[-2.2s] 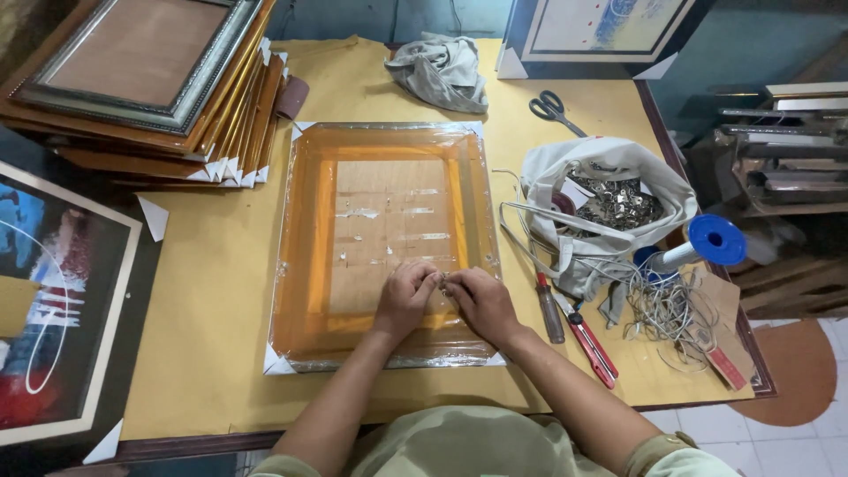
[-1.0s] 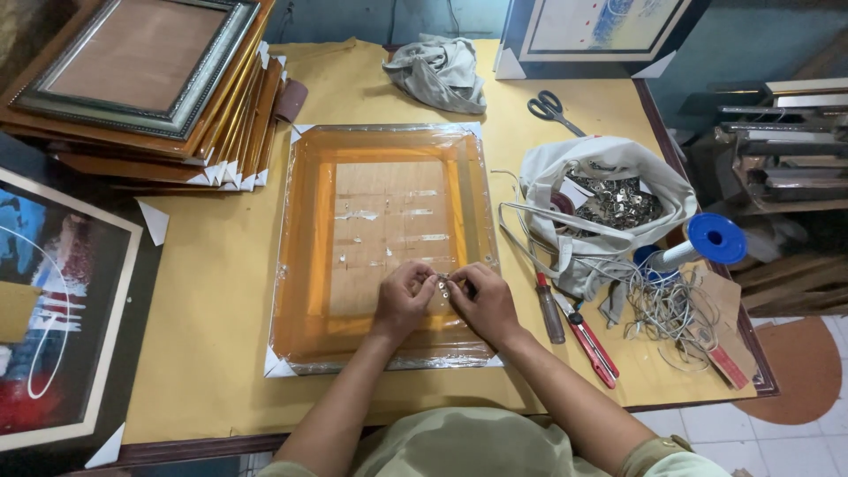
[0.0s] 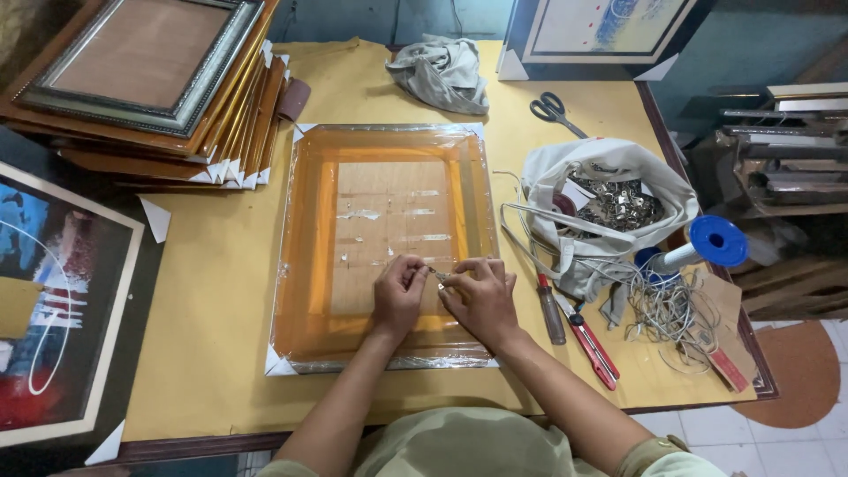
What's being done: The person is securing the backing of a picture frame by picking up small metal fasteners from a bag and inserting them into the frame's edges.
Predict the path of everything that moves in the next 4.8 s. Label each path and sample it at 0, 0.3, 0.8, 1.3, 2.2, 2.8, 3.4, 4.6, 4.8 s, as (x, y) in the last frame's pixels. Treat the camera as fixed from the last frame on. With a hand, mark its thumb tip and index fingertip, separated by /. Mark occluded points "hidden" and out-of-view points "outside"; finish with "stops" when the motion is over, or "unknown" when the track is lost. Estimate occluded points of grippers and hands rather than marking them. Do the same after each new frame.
left hand: (426, 269)/(425, 269) (428, 273)/(430, 270) (441, 280)/(441, 274) (441, 281)/(439, 277) (442, 288)/(439, 283) (444, 292)/(441, 288) (443, 284)/(440, 283) (434, 273)/(432, 276) (437, 275)/(437, 276)
right hand: (447, 292)/(448, 288) (447, 294)/(445, 289) (458, 277)/(455, 271) (455, 283)/(449, 267) (452, 285)/(449, 268) (453, 289)/(458, 283) (450, 286)/(462, 279) (457, 279)/(459, 278) (464, 273)/(456, 269)

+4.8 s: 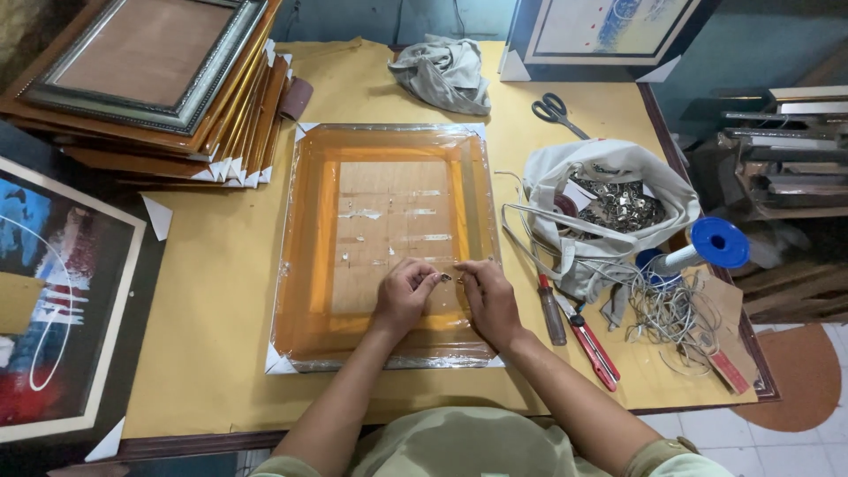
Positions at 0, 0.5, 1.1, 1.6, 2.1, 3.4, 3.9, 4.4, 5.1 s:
right hand: (466, 273)/(457, 269) (454, 284)/(451, 271) (454, 284)/(451, 278) (455, 283)/(448, 276) (453, 284)/(448, 276) (460, 277)/(462, 277) (458, 286)/(456, 282) stops

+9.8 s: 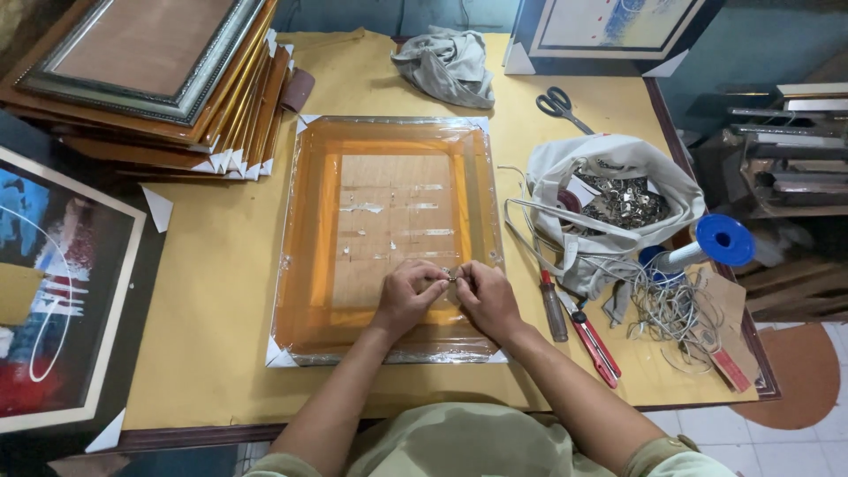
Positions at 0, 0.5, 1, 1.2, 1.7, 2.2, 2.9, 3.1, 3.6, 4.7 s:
left hand: (447, 283)/(446, 278) (447, 285)/(441, 281) (442, 268)/(442, 265) (445, 267)/(448, 256) (436, 264)/(439, 259) (420, 263)/(425, 256) (421, 264)/(426, 258) (422, 267)/(426, 259) (434, 263)/(433, 259) (447, 267)/(444, 261)
right hand: (458, 282)/(459, 281) (453, 283)/(453, 279) (508, 244)/(500, 241) (564, 228)/(557, 226) (684, 166)/(671, 168) (638, 204)/(629, 207) (636, 211)/(629, 210) (648, 204)/(640, 205) (628, 211)/(625, 213) (455, 269)/(454, 266)

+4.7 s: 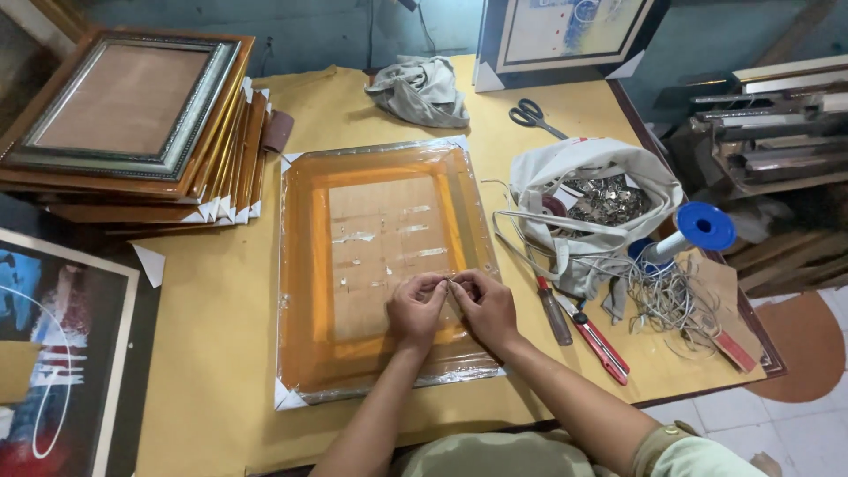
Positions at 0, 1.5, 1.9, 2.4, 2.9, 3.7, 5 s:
small metal ring hanger: (447, 281) (453, 281) (455, 285) (455, 282) (454, 278) (488, 268) (490, 267)
screwdriver with dark and red handle: (551, 309) (551, 309) (551, 309) (551, 309) (555, 309) (565, 264) (532, 237)
left hand: (445, 284)/(442, 277) (453, 288)/(450, 280) (454, 289)/(453, 281) (454, 287)/(450, 280) (452, 284)/(450, 280) (486, 269)/(487, 261) (484, 270)/(487, 264)
right hand: (454, 285)/(453, 281) (462, 280)/(458, 285) (463, 277)/(457, 293) (466, 274)/(458, 286) (550, 327)/(548, 291) (575, 268)/(576, 240) (538, 243)/(531, 213)

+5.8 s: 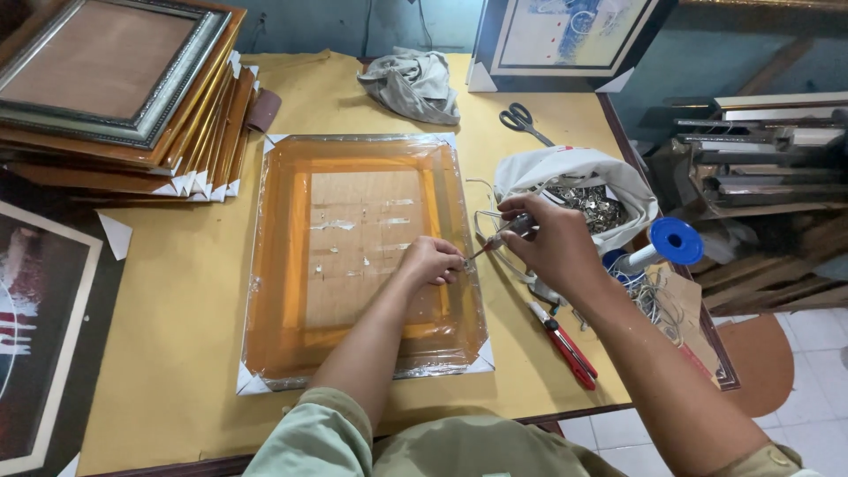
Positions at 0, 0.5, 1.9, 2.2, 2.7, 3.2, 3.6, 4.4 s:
right hand: (507, 238)/(502, 207) (505, 238)/(499, 209) (501, 236)/(486, 237) (496, 234)/(487, 234) (501, 234)/(532, 234) (491, 227)/(503, 237) (495, 225)/(513, 235) (498, 216)/(512, 231)

